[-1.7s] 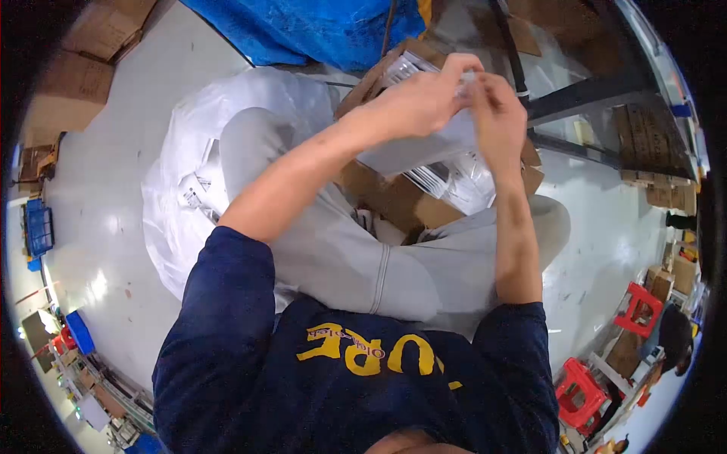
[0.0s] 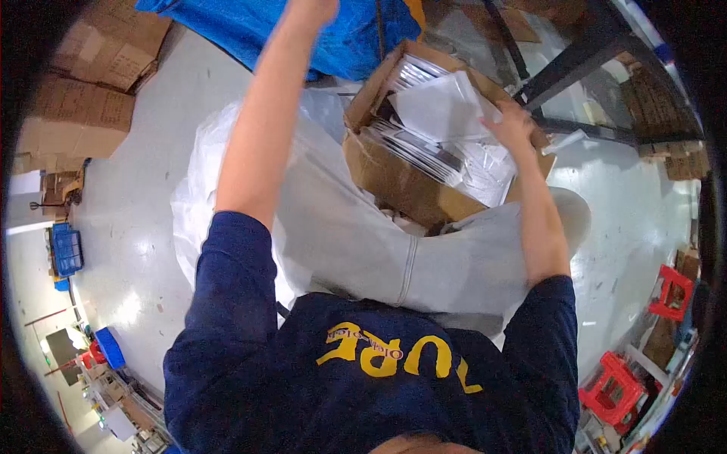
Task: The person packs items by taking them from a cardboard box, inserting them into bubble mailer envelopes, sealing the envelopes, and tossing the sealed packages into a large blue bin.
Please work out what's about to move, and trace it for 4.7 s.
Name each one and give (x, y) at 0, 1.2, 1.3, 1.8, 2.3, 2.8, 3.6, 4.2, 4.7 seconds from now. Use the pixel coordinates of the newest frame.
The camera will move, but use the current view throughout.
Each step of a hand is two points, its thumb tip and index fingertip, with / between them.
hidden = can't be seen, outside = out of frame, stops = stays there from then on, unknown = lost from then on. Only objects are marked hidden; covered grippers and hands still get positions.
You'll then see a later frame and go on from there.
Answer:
white bubble mailer: hidden (357, 82) (362, 86) (400, 93) (373, 82) (448, 96) (438, 119) (466, 99) (479, 104)
grey-white product pouch: (441, 108) (488, 114) (509, 92) hidden hidden hidden hidden hidden hidden
black item in labelled pouch: hidden (400, 116) (400, 116) (448, 114) (436, 93) (511, 40) (540, 61) hidden hidden
left hand: outside (355, 53)/(353, 37) (358, 57)/(362, 45) (401, 68)/(406, 56) (361, 56)/(363, 43) (414, 70)/(424, 59) (460, 79)/(457, 73) (496, 61)/(490, 56) (502, 64)/(507, 9)
right hand: (487, 119)/(501, 107) (520, 91)/(521, 84) (551, 84)/(554, 75) (452, 131)/(466, 99) (466, 87)/(468, 83) (581, 62)/(583, 62) (591, 69)/(592, 66) (507, 75)/(508, 59) (545, 54)/(545, 47)

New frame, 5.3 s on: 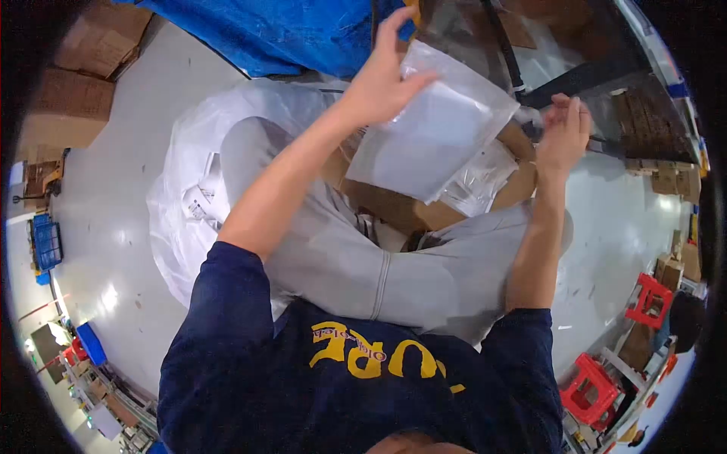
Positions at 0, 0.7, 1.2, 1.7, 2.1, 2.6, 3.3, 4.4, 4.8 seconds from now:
white bubble mailer: (432, 123) (440, 157) hidden hidden hidden hidden hidden hidden hidden
white bubble mailer: hidden hidden hidden hidden hidden (395, 127) (373, 73) (360, 150) (353, 118)
grey-white product pouch: hidden hidden hidden hidden hidden hidden hidden (443, 149) (457, 61)
clear plastic bag with label: (482, 179) (482, 179) (482, 179) (482, 179) (482, 179) (467, 171) stops
left hand: (440, 79)/(418, 17) (422, 66)/(420, 36) unknown
right hand: (556, 101)/(552, 88) (499, 115)/(498, 112) (523, 111)/(519, 104) (426, 172)/(442, 154) (419, 164)/(424, 159) (474, 164)/(491, 155) (419, 121)/(425, 111) (430, 108)/(430, 87) (507, 86)/(509, 70)

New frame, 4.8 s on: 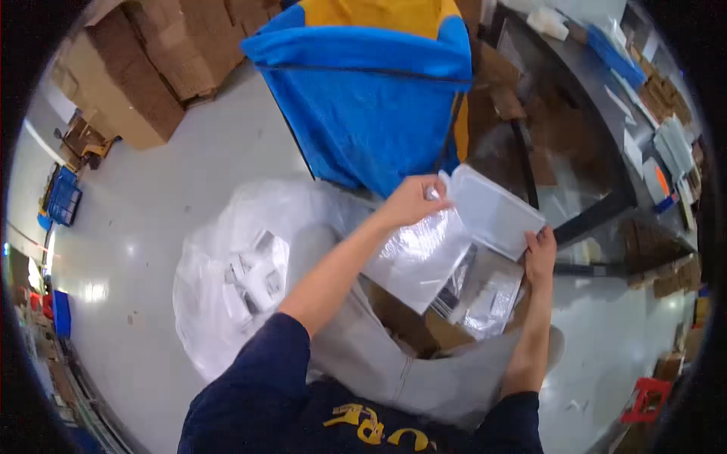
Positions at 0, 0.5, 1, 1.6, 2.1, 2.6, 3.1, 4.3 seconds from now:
white bubble mailer: (418, 252) (420, 284) (442, 266) (445, 274) (463, 252) (463, 276) (502, 34) hidden
grey-white product pouch: (495, 212) (497, 253) hidden hidden hidden hidden hidden hidden
left hand: (448, 206)/(439, 201) (464, 249)/(460, 242) (465, 244)/(467, 228) (468, 254)/(482, 206) (452, 212)/(437, 159) (463, 219)/(468, 221) (434, 24)/(441, 32) outside
right hand: (528, 235)/(531, 221) (524, 241)/(524, 226) (465, 249)/(465, 245) (481, 241)/(479, 237) (494, 242)/(494, 230) (500, 245)/(505, 245) (569, 246)/(566, 245) (505, 282)/(522, 274)

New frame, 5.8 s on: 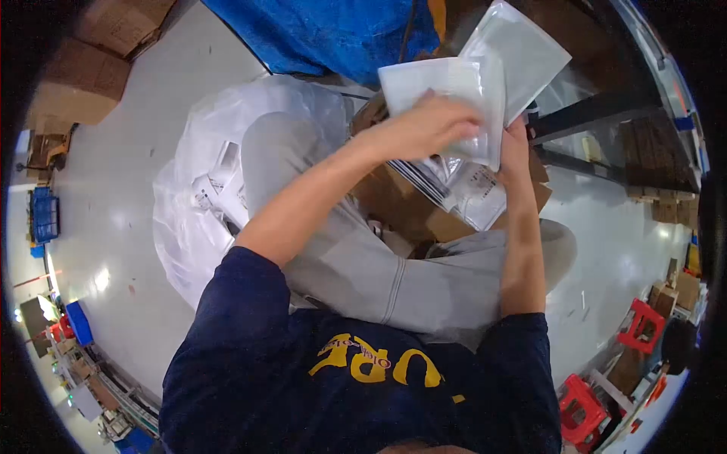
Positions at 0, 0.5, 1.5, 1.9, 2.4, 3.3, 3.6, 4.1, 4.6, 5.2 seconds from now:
white bubble mailer: (443, 100) (414, 124) (419, 149) (446, 148) (431, 172) (428, 178) (435, 173) (459, 153) (458, 154) (453, 188)
grey-white product pouch: (520, 57) (539, 83) (504, 136) hidden hidden hidden hidden hidden hidden hidden
left hand: (459, 138)/(475, 119) (414, 93)/(418, 79) (464, 133)/(458, 126) (468, 115)/(460, 111) (464, 118)/(459, 114) (468, 137)/(458, 131) (465, 143)/(464, 135) (453, 86)/(455, 81) (448, 99)/(455, 87) (447, 105)/(450, 102)
right hand: (489, 123)/(494, 109) (532, 122)/(536, 109) (523, 134)/(527, 122) (493, 132)/(499, 116) (470, 131)/(473, 113) (480, 127)/(480, 118) (482, 128)/(482, 125) (513, 127)/(509, 111) (516, 125)/(504, 110) (514, 126)/(501, 118)

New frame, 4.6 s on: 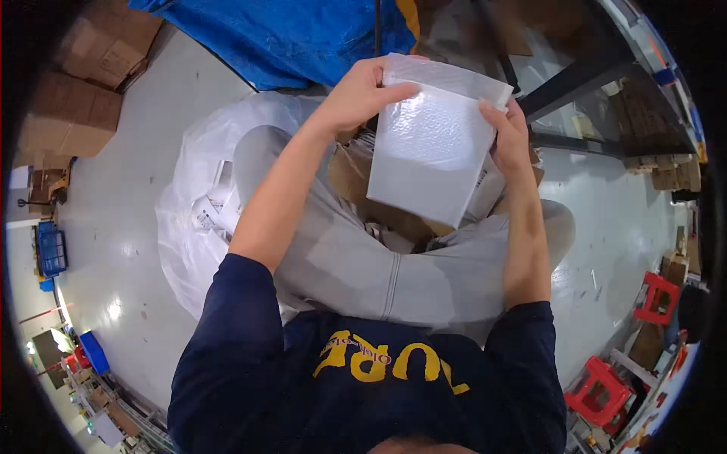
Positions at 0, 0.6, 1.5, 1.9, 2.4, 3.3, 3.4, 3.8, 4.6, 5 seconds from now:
white bubble mailer: (435, 142) (433, 175) hidden hidden hidden hidden hidden hidden hidden hidden
white bubble mailer: hidden hidden hidden hidden hidden (420, 74) (413, 71) (373, 91) (415, 143) (391, 152)
grey-white product pouch: hidden hidden hidden hidden hidden (387, 161) (396, 165) (517, 89) (507, 91) (486, 98)
clear plastic bag with label: hidden hidden (474, 164) (470, 171) (465, 161) (469, 149) stops
left hand: (415, 89)/(421, 76) (415, 95)/(418, 92) (371, 7)/(361, 0) (397, 48)/(394, 34) (418, 72)/(416, 52) (383, 49)/(385, 31) (380, 55)/(380, 30) (351, 53)/(351, 41) (422, 116)/(428, 106) (423, 97)/(418, 92)
right hand: (489, 105)/(476, 93) (486, 105)/(472, 100) (455, 166)/(472, 152) (467, 169)/(479, 155) (474, 143)/(482, 132) (404, 180)/(413, 178) (408, 176)/(414, 172) (547, 95)/(548, 83) (561, 101)/(570, 95) (528, 95)/(530, 84)

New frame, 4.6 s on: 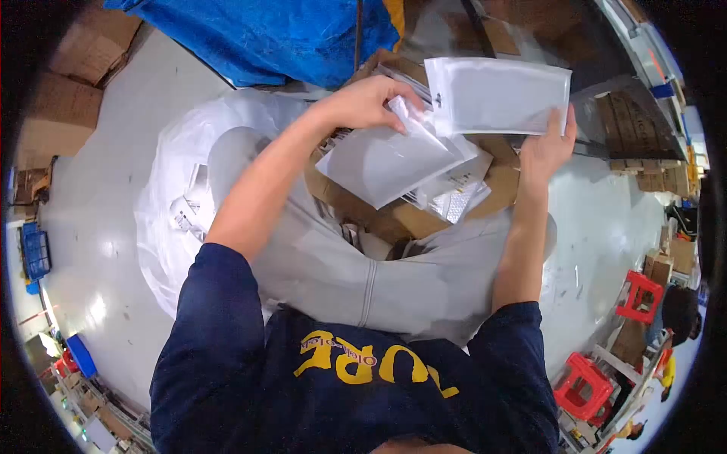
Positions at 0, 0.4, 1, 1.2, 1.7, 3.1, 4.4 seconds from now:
white bubble mailer: (395, 153) (369, 164) (374, 148) (378, 154) (397, 166) (411, 139) hidden
grey-white product pouch: (498, 98) (474, 104) (449, 97) hidden hidden hidden hidden
clear plastic bag with label: (457, 187) (457, 187) (457, 187) (457, 187) (457, 187) hidden (447, 176)
left hand: (404, 124)/(411, 113) (406, 104)/(400, 98) (419, 93)/(412, 90) (411, 101)/(407, 94) (429, 126)/(441, 88) (402, 69)/(401, 55) (401, 55)/(386, 30)
right hand: (555, 112)/(565, 105) (520, 104)/(523, 91) (482, 104)/(484, 95) (420, 128)/(427, 115) (452, 104)/(451, 103) (467, 112)/(471, 115) (462, 175)/(482, 166)

